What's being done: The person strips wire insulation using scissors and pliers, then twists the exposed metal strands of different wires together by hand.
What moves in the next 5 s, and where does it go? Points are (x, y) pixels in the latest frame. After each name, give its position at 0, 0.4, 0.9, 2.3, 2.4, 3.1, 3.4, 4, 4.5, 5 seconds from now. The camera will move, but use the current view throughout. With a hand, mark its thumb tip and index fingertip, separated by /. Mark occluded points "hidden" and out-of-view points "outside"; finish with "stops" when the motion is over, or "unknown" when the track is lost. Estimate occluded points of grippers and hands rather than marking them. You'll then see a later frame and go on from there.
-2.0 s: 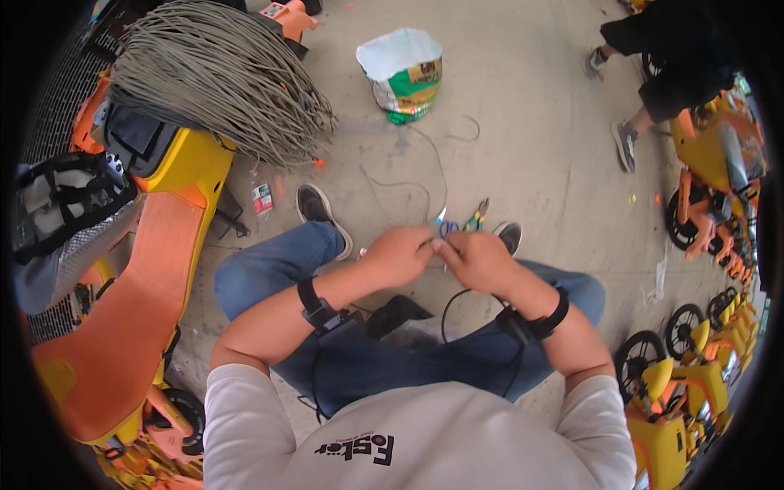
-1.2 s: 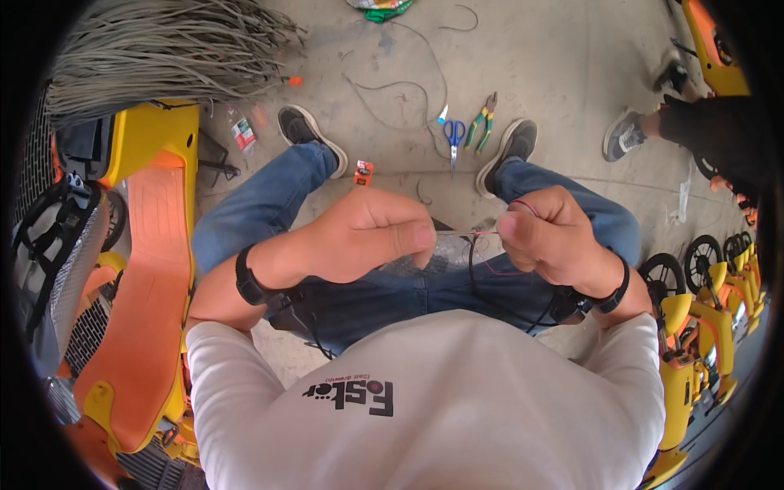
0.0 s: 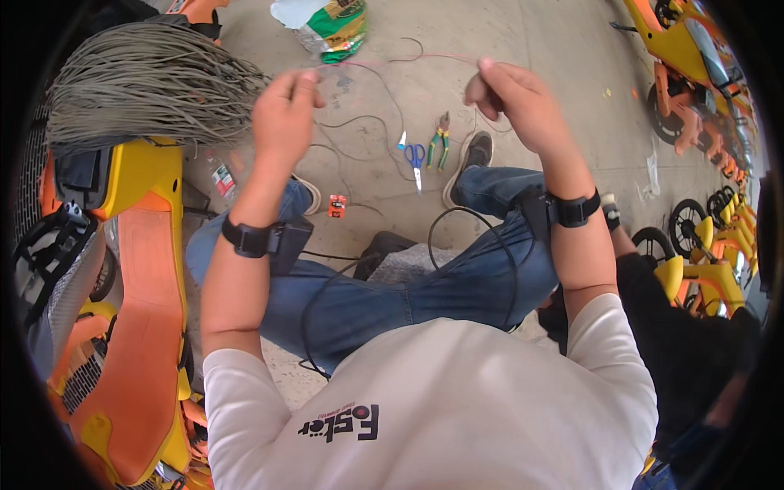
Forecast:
blue-handled scissors: (415, 163) (415, 163) (418, 159) (413, 46) (403, 47) (389, 78) (392, 112) (429, 91) (430, 164) (425, 180)
thin grey cable with red inner wires: (349, 65) (336, 88) (317, 111) (325, 62) (320, 62) (363, 73) (386, 104) (300, 90) (286, 59) (287, 82)
left hand: (312, 77)/(318, 87) (324, 82)/(331, 92) (307, 111)/(316, 121) (320, 66)/(330, 44) (317, 67)/(331, 47) (377, 79)/(375, 81) (404, 116)/(392, 117) (294, 53)/(307, 55) (264, 42)/(295, 36) (270, 70)/(297, 61)
right hand: (484, 64)/(470, 97) (442, 138)/(446, 134) (424, 167)/(427, 169) (481, 57)/(466, 49) (474, 59)/(459, 51) (412, 103)/(407, 84) (410, 112)/(390, 117) (455, 96)/(431, 88) (439, 173)/(444, 167) (436, 196)/(438, 198)

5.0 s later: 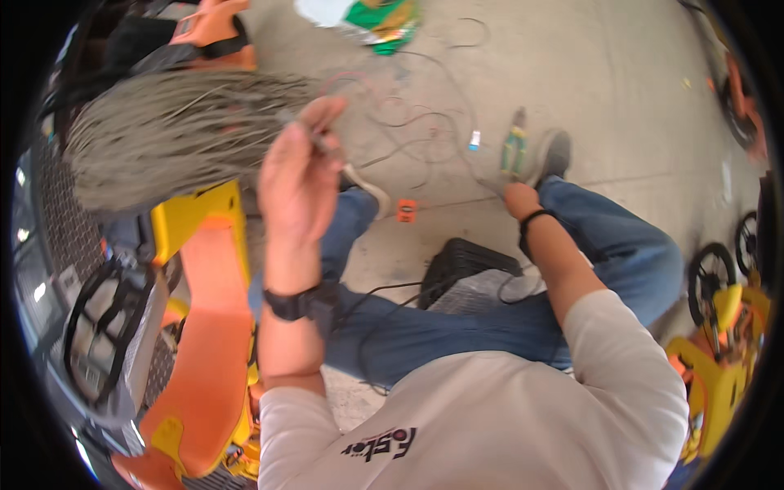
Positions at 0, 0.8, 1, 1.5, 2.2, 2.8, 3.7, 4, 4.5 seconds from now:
blue-handled scissors: (496, 189) (500, 212) stops
green and yellow pliers: (514, 141) (533, 131) (512, 84) (412, 295) (398, 304) (414, 349) (431, 292) (428, 271) (421, 270)
thin grey cable with red inner wires: (316, 137) (371, 135) (364, 116) (358, 111) (358, 106) (386, 130) (383, 121) (384, 116) (395, 127)
left hand: (289, 128)/(323, 103) (358, 136)/(366, 125) (367, 113)/(370, 100) (349, 108)/(355, 98) (357, 119)/(337, 90) (386, 137)/(384, 107) (394, 136)/(379, 100) (396, 132)/(378, 103) (398, 134)/(393, 127)
right hand: (508, 195)/(510, 197) (516, 129)/(516, 134) (510, 92)/(506, 96) (464, 196)/(438, 183) (451, 211)/(433, 193) (453, 207)/(442, 195) (456, 195)/(450, 186) (462, 191)/(453, 175) (463, 191)/(459, 160)

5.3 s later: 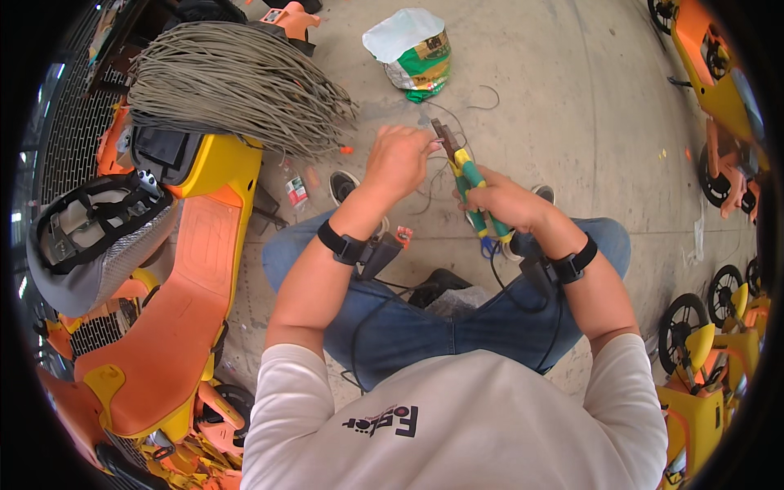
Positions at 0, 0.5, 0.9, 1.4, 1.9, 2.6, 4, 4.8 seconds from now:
left hand: (435, 145)/(432, 139) (434, 143)/(431, 140) (433, 139)/(426, 139) (430, 137)/(426, 136) (429, 134)/(427, 136) (433, 140)/(429, 143) (433, 137)/(436, 148) (432, 140)/(431, 156)
right hand: (470, 199)/(460, 189) (467, 184)/(467, 197) (466, 195)/(462, 200) (464, 193)/(465, 197) (462, 192)/(458, 191) (466, 209)/(459, 209) (471, 194)/(464, 188) (476, 200)/(457, 182)

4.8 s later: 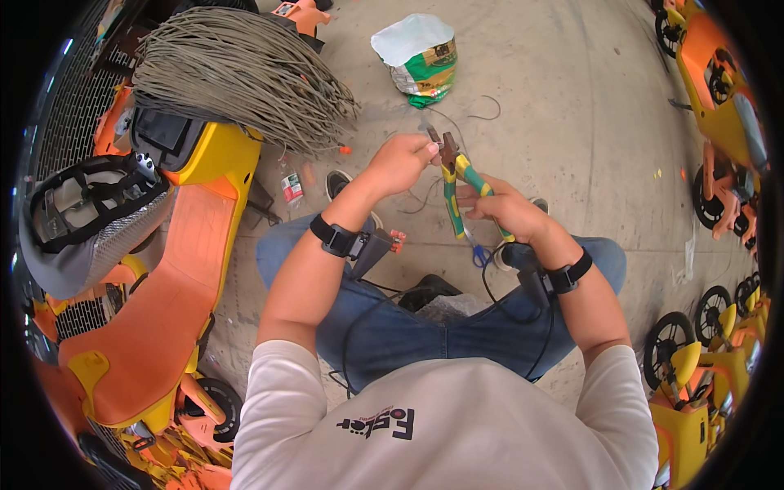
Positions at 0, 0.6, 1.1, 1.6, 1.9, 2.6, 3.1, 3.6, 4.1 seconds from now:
green and yellow pliers: (458, 175) (455, 178) (455, 180) (461, 180) (471, 163) (495, 165) (498, 197) (493, 205) (493, 205)
thin grey cable with red inner wires: (437, 147) (436, 149) (436, 151) (436, 148) (441, 145) (449, 140) (419, 162) (372, 105) (446, 92)
left hand: (434, 146)/(432, 162) (435, 147)/(431, 162) (434, 149)/(429, 162) (435, 146)/(429, 162) (436, 142)/(438, 162) (449, 144)/(456, 141) (419, 148)/(426, 152) (345, 81)/(359, 75) (314, 107)/(319, 97)
right hand: (474, 208)/(456, 189) (473, 214)/(453, 186) (472, 214)/(459, 198) (472, 215)/(458, 198) (474, 201)/(461, 183) (493, 180)/(497, 180) (492, 213)/(499, 213) (460, 138)/(450, 153) (608, 102)/(604, 116)

